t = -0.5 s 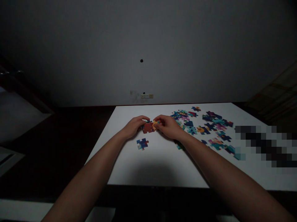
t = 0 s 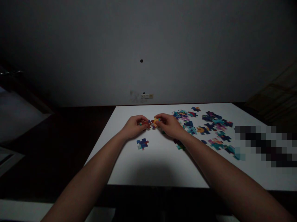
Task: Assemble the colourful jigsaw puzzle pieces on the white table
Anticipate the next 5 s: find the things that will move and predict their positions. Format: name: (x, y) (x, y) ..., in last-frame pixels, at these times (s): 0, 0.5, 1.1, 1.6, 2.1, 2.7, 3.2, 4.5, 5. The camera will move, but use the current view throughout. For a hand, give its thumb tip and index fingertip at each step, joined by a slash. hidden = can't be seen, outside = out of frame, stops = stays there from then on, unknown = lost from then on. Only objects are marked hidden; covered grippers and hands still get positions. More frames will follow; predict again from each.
orange and yellow puzzle piece: (156, 123) (152, 129) (151, 131) (150, 132) (150, 131) (159, 121) (157, 123) hidden hidden
red-brown puzzle piece: (146, 124) (145, 124) (147, 126) (147, 127) (146, 127) (137, 127) (138, 127) (140, 120) (148, 122)
blue and green puzzle piece: (151, 123) (151, 123) (151, 123) (151, 123) (151, 123) (151, 123) (151, 123) (148, 121) (151, 116)
left hand: (149, 125)/(149, 122) (149, 122)/(148, 120) (150, 121)/(150, 120) (150, 122)/(150, 121) (150, 122)/(150, 120) (138, 118)/(137, 119) (138, 118)/(137, 113) (145, 122)/(143, 115) (151, 125)/(149, 118)
right hand: (157, 122)/(154, 119) (154, 128)/(151, 126) (153, 130)/(150, 122) (153, 132)/(149, 123) (153, 132)/(149, 123) (162, 119)/(159, 115) (161, 121)/(157, 117) (153, 122)/(149, 118) (155, 118)/(153, 114)

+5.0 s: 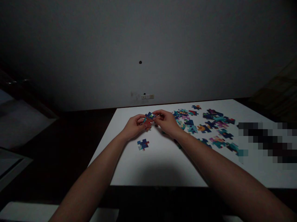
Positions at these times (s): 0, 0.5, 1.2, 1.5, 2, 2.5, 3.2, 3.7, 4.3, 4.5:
orange and yellow puzzle piece: hidden hidden hidden hidden (155, 124) (153, 124) (150, 124) (152, 121) (154, 118) (153, 118)
red-brown puzzle piece: (148, 123) (147, 124) (145, 124) (144, 123) (139, 120) (141, 122) (143, 123) (141, 123) (143, 124) (144, 125)
blue and green puzzle piece: (149, 117) (150, 117) (149, 119) (146, 117) (139, 113) (141, 114) (142, 115) (141, 114) (144, 115) (144, 116)
left hand: (150, 126)/(149, 119) (150, 126)/(150, 117) (149, 124)/(148, 120) (147, 122)/(145, 119) (142, 116)/(140, 115) (144, 119)/(142, 116) (145, 119)/(141, 118) (144, 119)/(142, 116) (145, 120)/(145, 119) (145, 121)/(145, 119)
right hand: (154, 119)/(152, 114) (155, 119)/(153, 115) (153, 121)/(152, 117) (158, 119)/(155, 115) (156, 125)/(156, 121) unknown

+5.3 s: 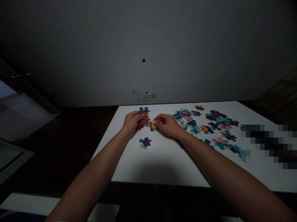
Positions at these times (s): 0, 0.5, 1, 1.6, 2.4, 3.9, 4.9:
red-brown puzzle piece: (144, 119) (145, 119) (145, 119) (139, 116) (137, 117) (139, 115) (140, 114)
blue and green puzzle piece: (144, 111) (144, 111) (144, 111) (137, 108) (135, 109) (136, 107) (137, 107)
red-brown puzzle piece with teal corner: (139, 128) (139, 128) (139, 128) (139, 128) (139, 128) (148, 119) (145, 123)
left hand: (145, 115)/(145, 115) (146, 115)/(145, 114) (146, 115)/(145, 115) (140, 112)/(139, 111) (139, 113)/(135, 111) (139, 111)/(136, 110) (139, 111)/(137, 110)
right hand: (154, 124)/(154, 122) (155, 126)/(152, 124) (155, 126)/(152, 123) (158, 124)/(156, 122) (154, 128)/(151, 125) (147, 124)/(147, 117) (145, 123)/(144, 123)

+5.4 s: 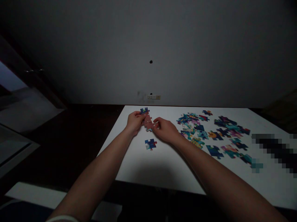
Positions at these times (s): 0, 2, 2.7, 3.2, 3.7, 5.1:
red-brown puzzle piece: (147, 118) (149, 125) stops
blue and green puzzle piece: (145, 111) (150, 120) stops
red-brown puzzle piece with teal corner: (149, 126) (148, 132) stops
left hand: (148, 115)/(145, 114) (150, 124)/(148, 123) (150, 123)/(150, 121) (151, 121)/(150, 121) stops
right hand: (154, 127)/(154, 123) (149, 130)/(152, 130) (148, 129)/(150, 128) unknown

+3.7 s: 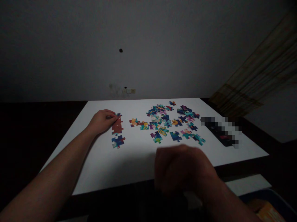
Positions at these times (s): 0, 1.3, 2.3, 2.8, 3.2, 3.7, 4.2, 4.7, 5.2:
orange and yellow puzzle piece: (134, 123) (134, 123) (134, 123) (134, 123) (134, 123) (134, 123) (130, 122) (127, 121) (126, 121)
navy puzzle piece with tan patch: (183, 119) (183, 119) (183, 118) (183, 117) (176, 116) (148, 119) (139, 120) (140, 118) (138, 119)
left hand: (118, 117)/(118, 116) (119, 115)/(118, 116) (119, 116)/(119, 116) (119, 116)/(119, 116) (119, 117)/(119, 117) (119, 119)/(121, 116) (126, 128)/(130, 122) (118, 120)/(121, 115) (125, 124)/(126, 118)
right hand: (159, 145)/(148, 144) (152, 124)/(148, 121) unknown

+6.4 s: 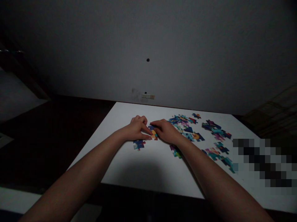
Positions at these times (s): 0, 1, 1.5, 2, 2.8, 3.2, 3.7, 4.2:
orange and yellow puzzle piece: (154, 134) (155, 134) (153, 130) (151, 128) (149, 127) stops
navy puzzle piece with tan patch: (153, 128) (155, 126) (159, 123) (164, 123) hidden hidden hidden hidden
left hand: (152, 140)/(153, 134) (152, 140)/(153, 134) (151, 135)/(151, 130) (137, 120)/(143, 118) (144, 125)/(145, 119) stops
right hand: (156, 129)/(149, 126) (158, 127)/(155, 119) (162, 122)/(159, 116) (165, 123)/(163, 119) (152, 130)/(152, 125) (152, 130)/(148, 128) (151, 131)/(147, 127) (151, 130)/(147, 122)

